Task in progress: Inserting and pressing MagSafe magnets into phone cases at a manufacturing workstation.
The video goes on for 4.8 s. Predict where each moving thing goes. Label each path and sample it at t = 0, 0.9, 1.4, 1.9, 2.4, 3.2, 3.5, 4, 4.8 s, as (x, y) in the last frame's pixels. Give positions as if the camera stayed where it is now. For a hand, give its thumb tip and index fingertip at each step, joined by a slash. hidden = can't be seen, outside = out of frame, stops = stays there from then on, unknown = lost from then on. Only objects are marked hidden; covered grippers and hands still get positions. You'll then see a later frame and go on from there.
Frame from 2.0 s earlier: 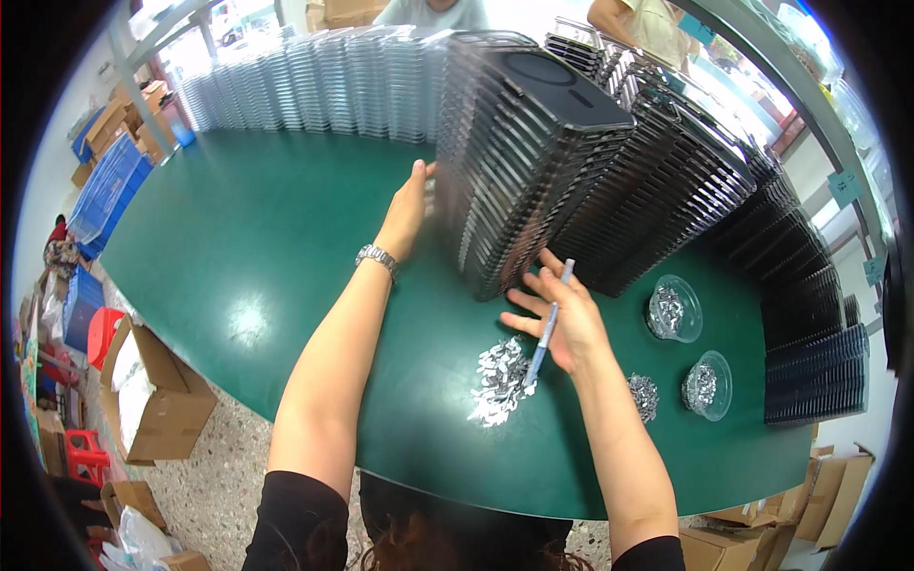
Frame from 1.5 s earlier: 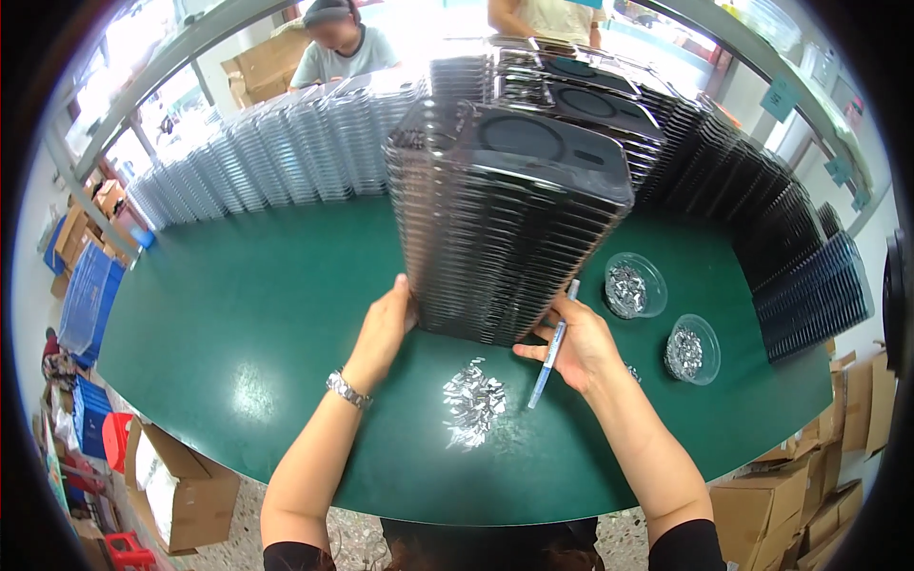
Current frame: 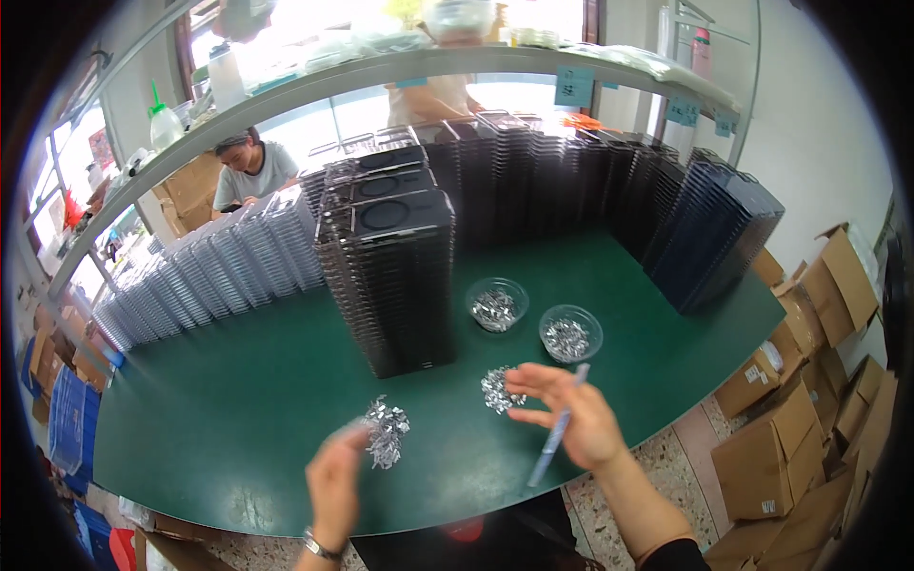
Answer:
blue pen-like tool: (558, 425) (278, 491) (288, 491) (303, 490) (322, 497) (327, 497) (325, 496) (291, 489) hidden
blue sticky note: (574, 87) (568, 97) (575, 97) (488, 92) (368, 97) (379, 101) stops
left hand: (355, 448)/(358, 422) (293, 496)/(294, 494) (307, 486)/(301, 479) (311, 501)/(317, 500) (323, 509)/(323, 503) (329, 506)/(331, 502) (327, 505)/(329, 500) (306, 496)/(309, 487) (308, 438)/(302, 419)
right hand: (539, 378)/(502, 370) (589, 87)/(583, 92) (589, 82)/(588, 87) (504, 73)/(506, 73) (378, 77)/(385, 84) (392, 80)/(404, 88) (395, 82)/(421, 92) (406, 68)/(415, 79) (407, 60)/(396, 47)

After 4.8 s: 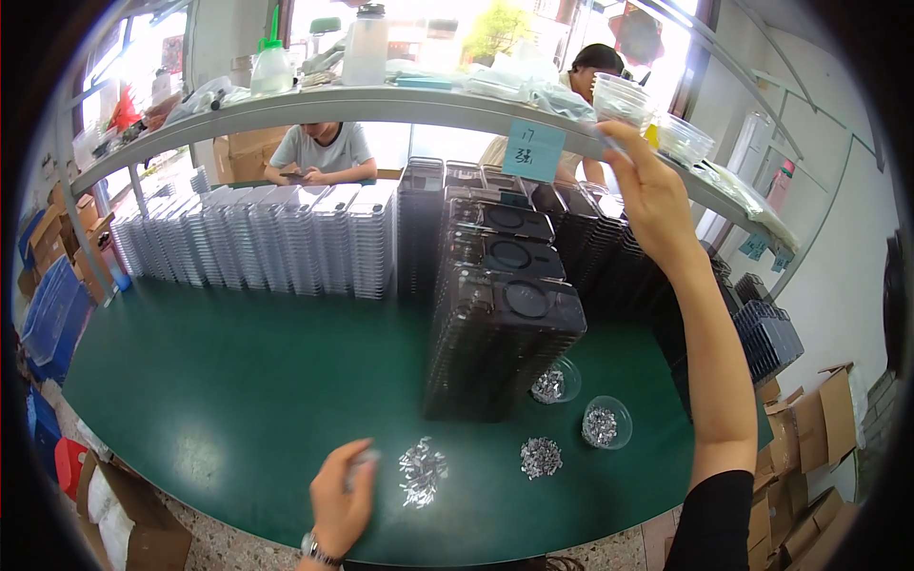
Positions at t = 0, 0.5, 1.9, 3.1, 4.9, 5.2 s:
left hand: (364, 468)/(361, 448) (330, 531)/(320, 512) (328, 533)/(323, 516) (327, 530)/(316, 510) (348, 519)/(324, 480) (338, 518)/(324, 484)
right hand: (612, 154)/(602, 131) (593, 156)/(577, 136) (558, 142)/(542, 125) (602, 156)/(591, 138) (494, 500)/(496, 492) (509, 482)/(508, 477)

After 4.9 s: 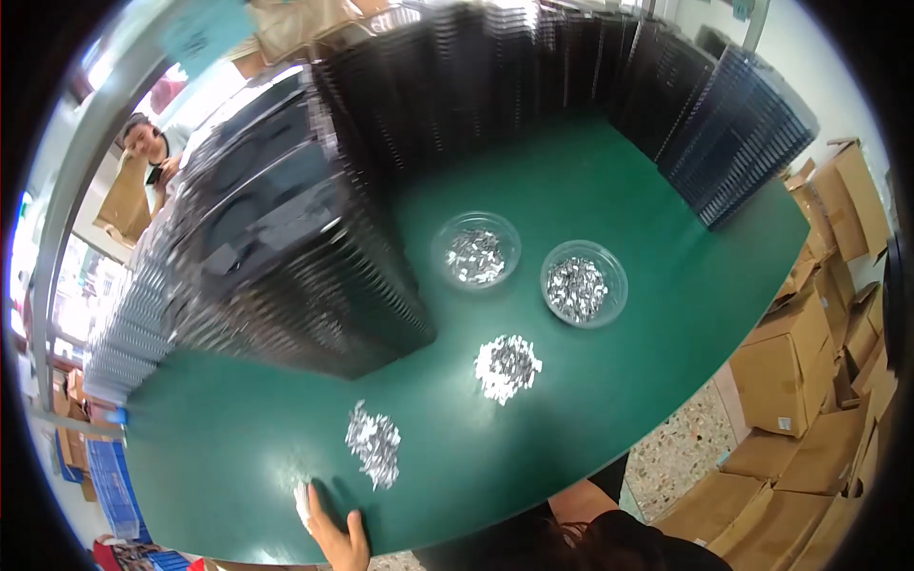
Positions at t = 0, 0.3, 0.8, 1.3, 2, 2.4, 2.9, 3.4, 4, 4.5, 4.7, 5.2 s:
blue pen-like tool: hidden hidden hidden hidden (613, 249) (642, 221) (737, 246) (761, 258) (766, 246) (770, 247) stops
clear bowl of metal pieces: (583, 284) (583, 284) (583, 284) (583, 284) (586, 285) (626, 258) (726, 259) (738, 255) stops
pile of small silver pieces: (507, 367) (507, 367) (507, 367) (507, 367) (518, 352) hidden hidden hidden (679, 316) stops
pile of silver and white strips: (374, 444) (374, 444) (374, 444) (374, 444) (374, 444) (374, 444) (374, 444) (374, 444) (374, 444) (384, 428) (397, 424) hidden
red plastic stool: hidden hidden hidden (601, 438) (624, 420) stops
left hand: (351, 511)/(308, 486) (341, 514)/(312, 488) (332, 525)/(304, 504) (333, 498)/(297, 488) (555, 351)/(499, 307) (583, 339)/(569, 311) (662, 310)/(652, 283) (686, 318)/(680, 291) (557, 386)/(540, 351) (421, 427)/(350, 390) (426, 418)/(381, 375) (499, 386)/(494, 353)
right hand: (513, 398)/(513, 385) (524, 367)/(523, 359) (602, 316)/(599, 309) (584, 409)/(576, 401) (600, 260)/(594, 257) (635, 245)/(618, 235) (727, 254)/(714, 244) (762, 249)/(751, 240) (766, 236)/(750, 224) (772, 238)/(757, 225) stops

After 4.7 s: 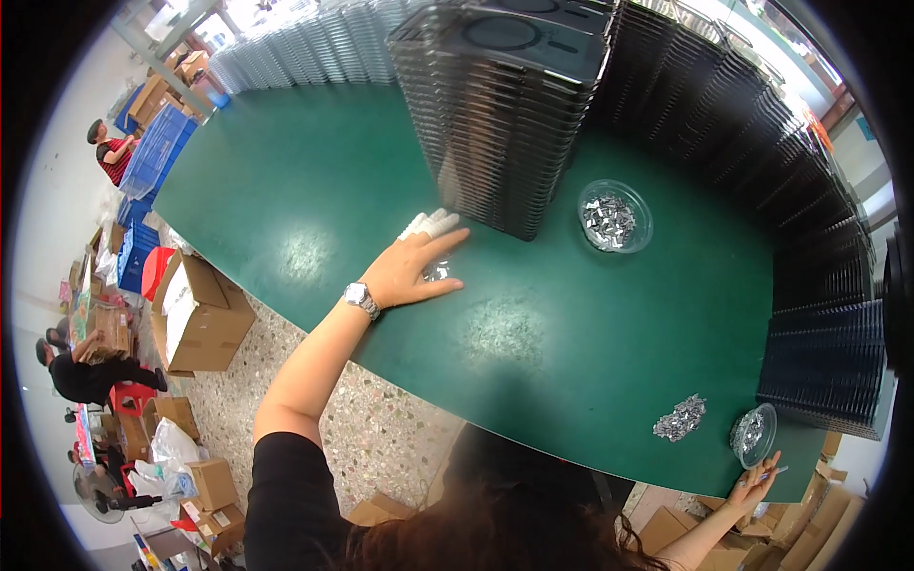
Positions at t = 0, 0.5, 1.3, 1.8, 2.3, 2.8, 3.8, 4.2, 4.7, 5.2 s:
pile of silver and white strips: (436, 270) hidden hidden (609, 362) (607, 345) (604, 347) (603, 350) (605, 351) (598, 340) (617, 345)
left hand: (459, 286)/(461, 228) (529, 318)/(550, 292) (607, 361)/(623, 348) (603, 348)/(615, 333) (596, 337)/(611, 318) (587, 345)/(604, 317) (582, 344)/(602, 299) (588, 374)/(608, 316) (586, 350)/(593, 295) (606, 355)/(623, 306)
right hand: (776, 468)/(778, 448) (774, 469)/(776, 448) (770, 466)/(775, 450) (767, 463)/(771, 448) (768, 459)/(770, 444) (763, 480)/(763, 475) unknown

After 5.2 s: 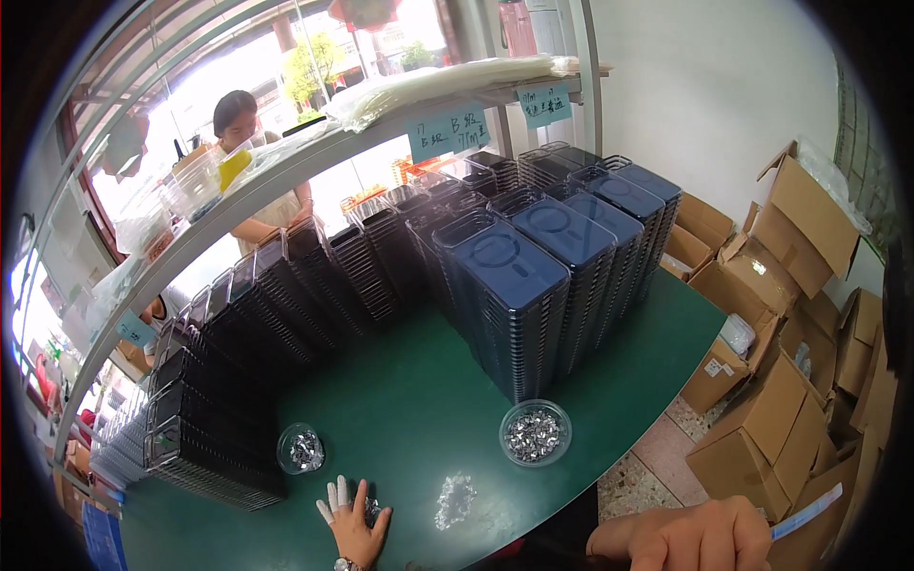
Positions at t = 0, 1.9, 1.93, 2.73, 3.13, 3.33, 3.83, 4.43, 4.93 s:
blue pen-like tool: (797, 518) (720, 428) (682, 417) (578, 409) (627, 387) (630, 381) (619, 419) (554, 418) (556, 416)
clear bowl of metal pieces: (534, 433) (534, 433) (534, 433) (531, 434) (587, 414) (593, 406) (580, 411) stops
pile of silver and white strips: (371, 508) hidden hidden (349, 516) stops
left hand: (389, 514)/(361, 483) (364, 506)/(358, 489) (364, 507)/(356, 489) (384, 542)/(344, 518) (391, 545)/(348, 519) (387, 545)/(345, 521) (398, 534)/(363, 509) (444, 379)/(445, 357) (461, 344)/(471, 333)
right hand: outside (712, 452)/(679, 473) (684, 426)/(654, 443) (558, 419)/(553, 415) (609, 394)/(603, 402) (621, 386)/(617, 387) (599, 397)/(582, 383) (534, 403)/(547, 389) (533, 406)/(547, 384)

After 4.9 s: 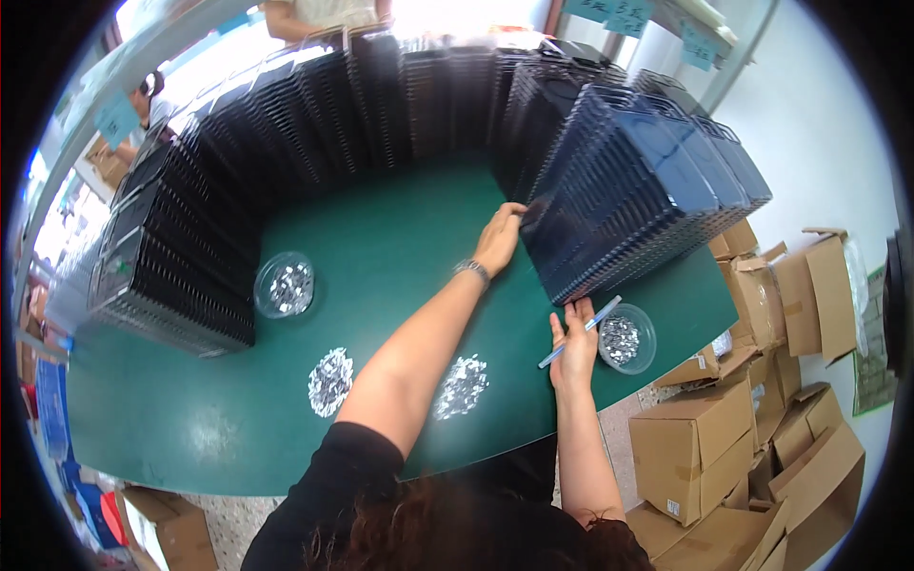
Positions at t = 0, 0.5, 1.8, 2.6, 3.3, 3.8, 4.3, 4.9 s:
blue pen-like tool: (581, 333) (578, 340) (677, 293) (659, 182) (316, 435) (335, 450) (415, 449) (403, 434)
tall stack of blue phone cases: (614, 193) (614, 196) (511, 259) stops
short stack of blue phone cases: hidden hidden hidden (577, 158) (232, 455) (222, 447) (231, 455) (231, 455)
single blue phone case: hidden hidden hidden (580, 125) (248, 442) (240, 440) (214, 431) (328, 480)
left hand: (514, 217)/(524, 211) (514, 210)/(524, 212) (433, 130)/(423, 135) (592, 119)/(593, 129) (239, 450)/(248, 427) (215, 435)/(197, 408) (235, 432)/(180, 393) (325, 500)/(313, 420)
right hand: (568, 313)/(581, 296) (563, 321)/(575, 297) (659, 261)/(644, 220) (636, 131)/(604, 140) (285, 434)/(281, 415) (306, 446)/(300, 431) (390, 454)/(370, 444) (356, 426)/(331, 375)

